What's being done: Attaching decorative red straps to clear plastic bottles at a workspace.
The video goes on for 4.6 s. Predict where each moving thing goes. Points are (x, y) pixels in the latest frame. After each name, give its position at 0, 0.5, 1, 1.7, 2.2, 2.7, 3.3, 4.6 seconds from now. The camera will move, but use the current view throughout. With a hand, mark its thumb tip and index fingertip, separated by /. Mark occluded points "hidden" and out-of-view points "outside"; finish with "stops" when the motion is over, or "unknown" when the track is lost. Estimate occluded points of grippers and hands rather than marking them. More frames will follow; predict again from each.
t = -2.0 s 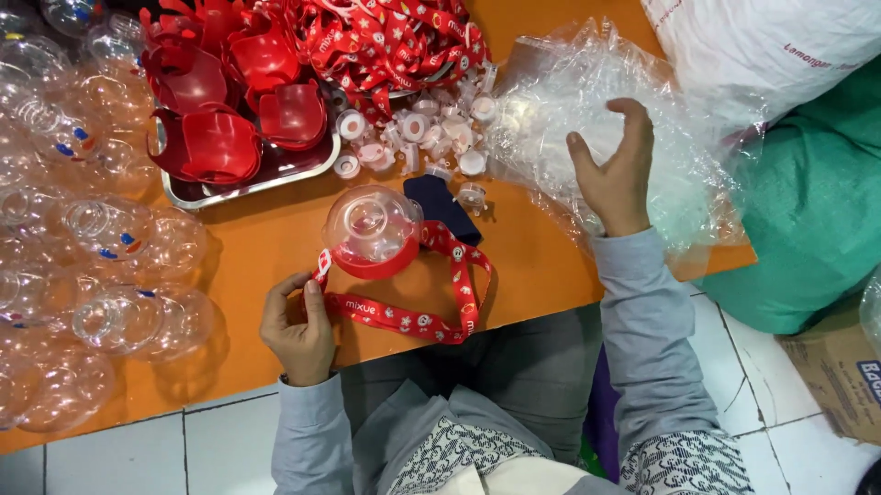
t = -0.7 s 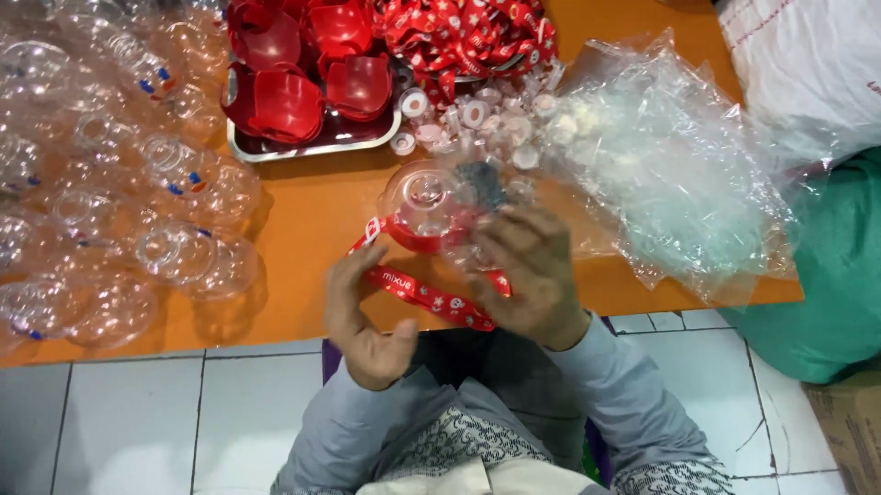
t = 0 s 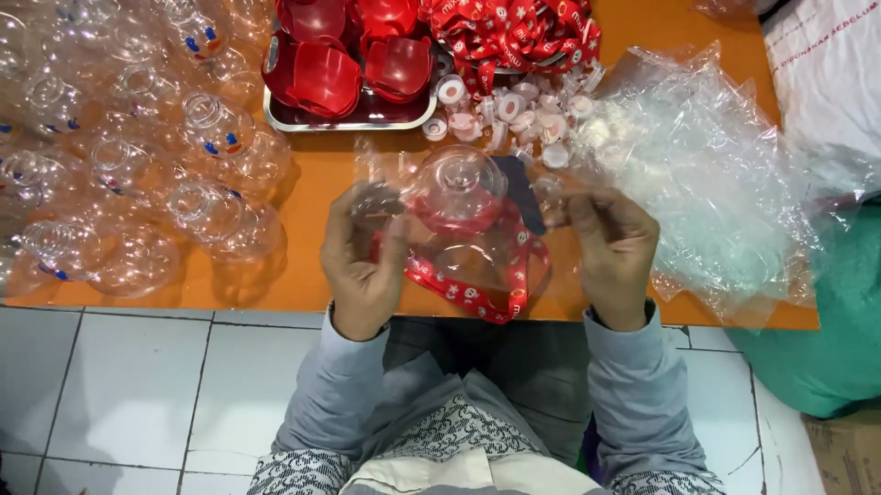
clear plastic bag: (468, 213) (487, 203) (502, 218) (518, 200) (524, 122) (500, 118) (449, 206) (660, 204)
left hand: (402, 222)/(379, 188) (385, 188)/(394, 171) (486, 220)/(446, 146) (482, 208)/(485, 197) (431, 167)/(430, 161) (446, 216)/(441, 180) (394, 220)/(425, 246) (533, 331)/(516, 291)
right hand: (577, 197)/(566, 197) (606, 181)/(647, 141) (573, 162)/(569, 163) (534, 163)/(558, 135) (673, 124)/(665, 69) (575, 167)/(562, 162) (554, 211)/(546, 221) (517, 191)/(486, 184)

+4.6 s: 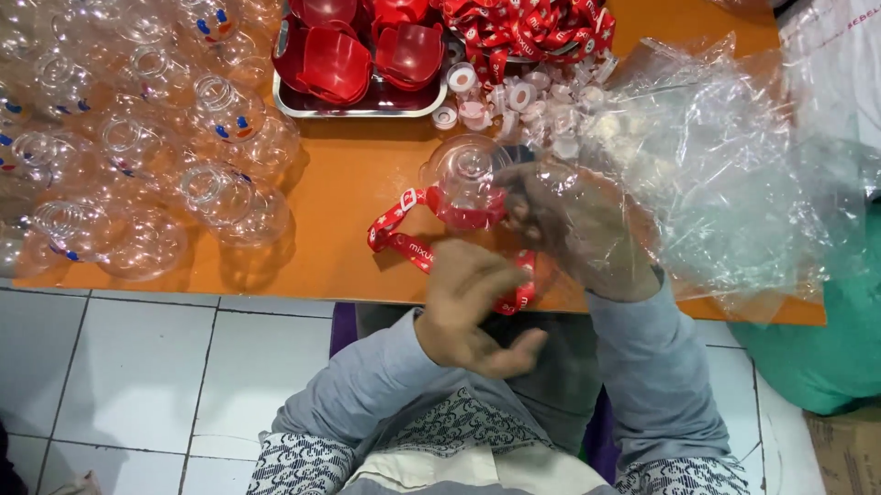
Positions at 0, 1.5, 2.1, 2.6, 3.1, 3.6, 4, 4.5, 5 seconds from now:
clear plastic bottle with red base: (468, 180) (468, 180) (468, 180) (475, 178) (475, 170) (474, 164) stops
clear plastic bag: (674, 193) (466, 94) (478, 73) (447, 72) (435, 84) (444, 78) (436, 85) (417, 85) (450, 95)
left hand: (546, 315)/(530, 276) (409, 162)/(417, 142) (415, 164)/(419, 149) (415, 181)/(421, 143) (494, 217)/(447, 124) (500, 209)/(446, 115) (503, 206)/(443, 119) (494, 200)/(418, 119) (506, 202)/(423, 115)
right hand: (530, 178)/(498, 171) (461, 129)/(444, 130) (555, 79)/(519, 67) (451, 227)/(491, 109) (453, 219)/(486, 119) (456, 201)/(490, 123) (461, 218)/(496, 122) (520, 156)/(503, 127) (508, 147)/(507, 133)

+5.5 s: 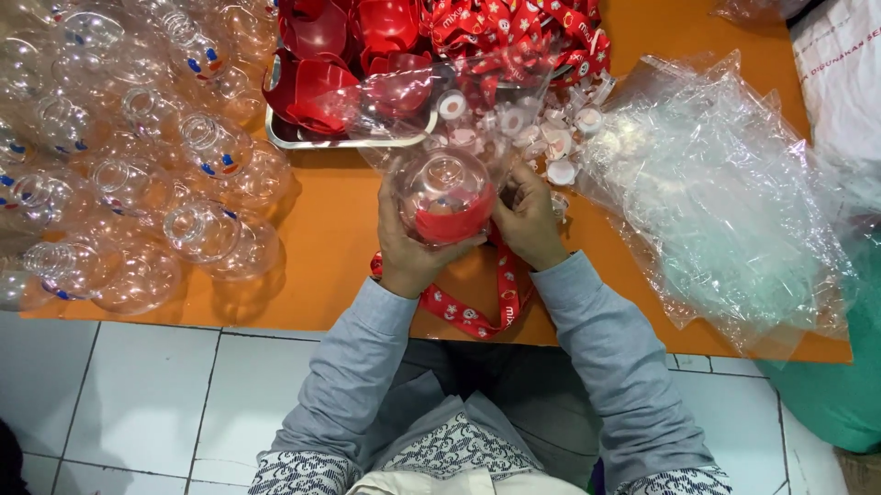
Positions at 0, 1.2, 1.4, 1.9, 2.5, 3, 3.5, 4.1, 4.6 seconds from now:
clear plastic bag: (447, 131) (446, 164) (447, 164) (453, 152) (461, 175) stops
left hand: (484, 238)/(395, 160) (406, 218)/(408, 206) (399, 217)/(404, 211) (402, 218)/(404, 221) (412, 231)/(414, 226) (415, 243)/(413, 222) (416, 241)/(408, 227) (408, 225)/(411, 225) (413, 224)/(416, 226)
right hand: (473, 186)/(478, 176) (477, 199)/(469, 185) (474, 191)/(473, 194) (477, 198)/(475, 197) (492, 207)/(492, 198) (482, 206)/(480, 182) (472, 204)/(475, 186) (475, 205)/(476, 198) (475, 209)/(479, 205)

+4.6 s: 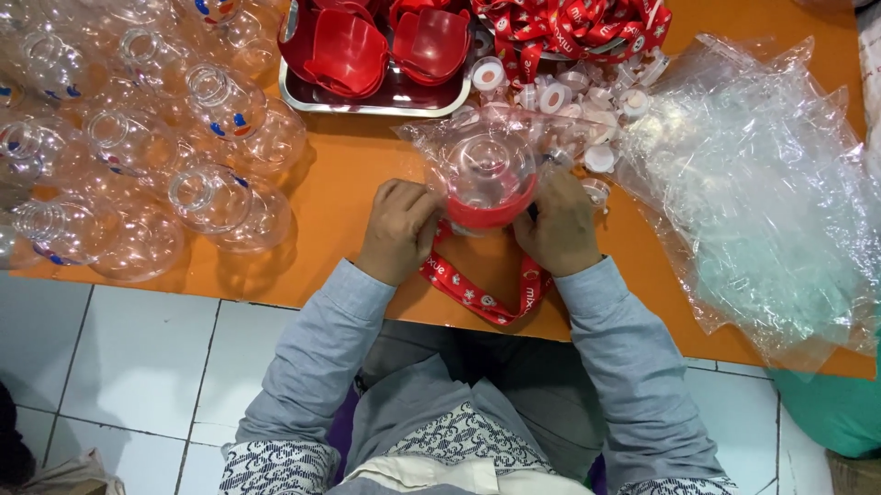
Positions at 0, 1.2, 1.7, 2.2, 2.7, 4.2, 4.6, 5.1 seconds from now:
clear plastic bottle with red base: (489, 179) (489, 178) (489, 181) (489, 178) (487, 183) (484, 177) (490, 183) (421, 164)
clear plastic bag: (493, 154) (489, 158) (490, 161) (489, 160) (489, 165) (484, 165) (494, 168) (421, 147)
left hand: (440, 205)/(443, 207) (444, 213)/(444, 213) (444, 215)/(444, 218) (444, 216)/(444, 220) (491, 242)/(456, 153) (506, 231)/(469, 138) (501, 256)/(451, 114) (382, 155)/(409, 122)
right hand: (510, 195)/(515, 191) (512, 202)/(521, 196) (515, 202)/(522, 194) (506, 205)/(517, 197) (494, 233)/(499, 183) (475, 233)/(493, 170) (486, 248)/(533, 138) (510, 207)/(505, 159)

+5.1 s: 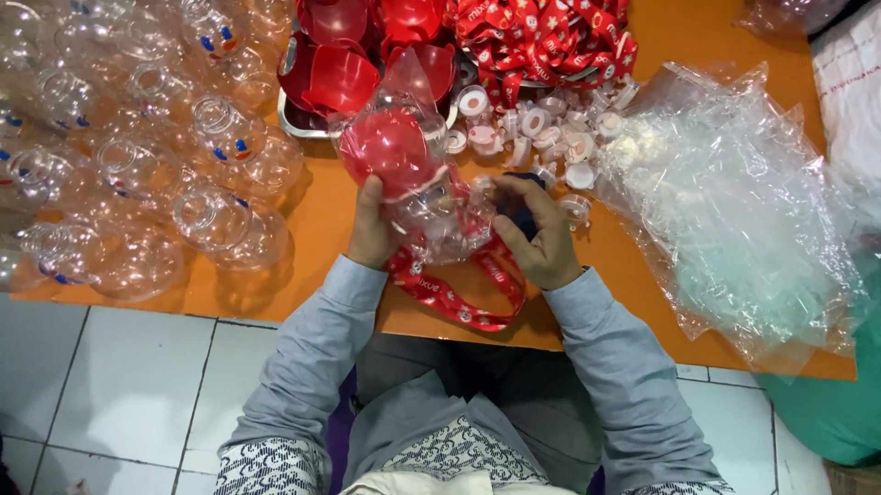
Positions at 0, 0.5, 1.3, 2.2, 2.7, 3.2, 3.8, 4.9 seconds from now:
clear plastic bottle with red base: (413, 183) (419, 183) (382, 156) (384, 150) (520, 299) (474, 249) (450, 250) (470, 192)
red printed strap: (464, 311) (460, 307) (449, 294) (464, 253) (405, 242) (529, 138) (486, 274) (472, 221)
clear plastic bag: (413, 168) (419, 172) (389, 152) (389, 176) (524, 338) (470, 262) (431, 257) (453, 147)
left hand: (377, 175)/(401, 145) (381, 171)/(405, 146) (345, 156)/(366, 133) (399, 146)/(357, 106) (512, 258)/(540, 241) (424, 278)/(427, 173) (458, 229)/(426, 166) (426, 137)/(425, 103)
right hand: (497, 220)/(491, 176) (490, 215)/(486, 210) (512, 198)/(494, 203) (451, 289)/(446, 287) (599, 186)/(518, 198) (451, 290)/(461, 209) (453, 286)/(486, 160) (512, 167)/(517, 178)

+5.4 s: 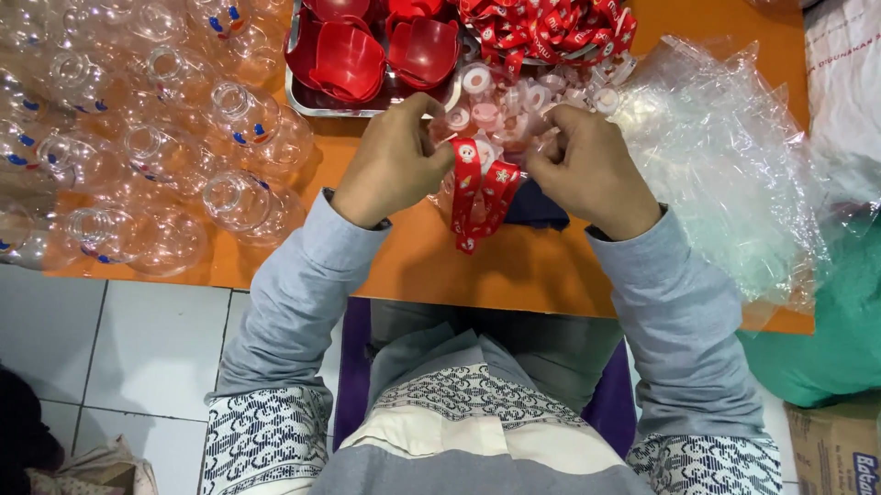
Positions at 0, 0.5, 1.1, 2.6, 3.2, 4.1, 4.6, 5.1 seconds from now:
red printed strap: (479, 199) (479, 199) (478, 213) (517, 104) (518, 121) (520, 114) (500, 131) (495, 109)
clear plastic bag: (491, 151) (485, 150) (473, 181) stops
left hand: (436, 144)/(443, 119) (429, 141)/(444, 131) (463, 211)/(464, 207) (407, 99)/(418, 69) (428, 82)/(428, 96) (427, 86)/(425, 85) (410, 78)/(447, 39) (414, 82)/(442, 51)
right hand: (527, 154)/(530, 145) (539, 138)/(549, 131) (504, 217)/(509, 222) (638, 140)/(623, 138) (602, 145)/(597, 136) (602, 150)/(612, 129) (547, 196)/(562, 190) (576, 156)/(576, 149)

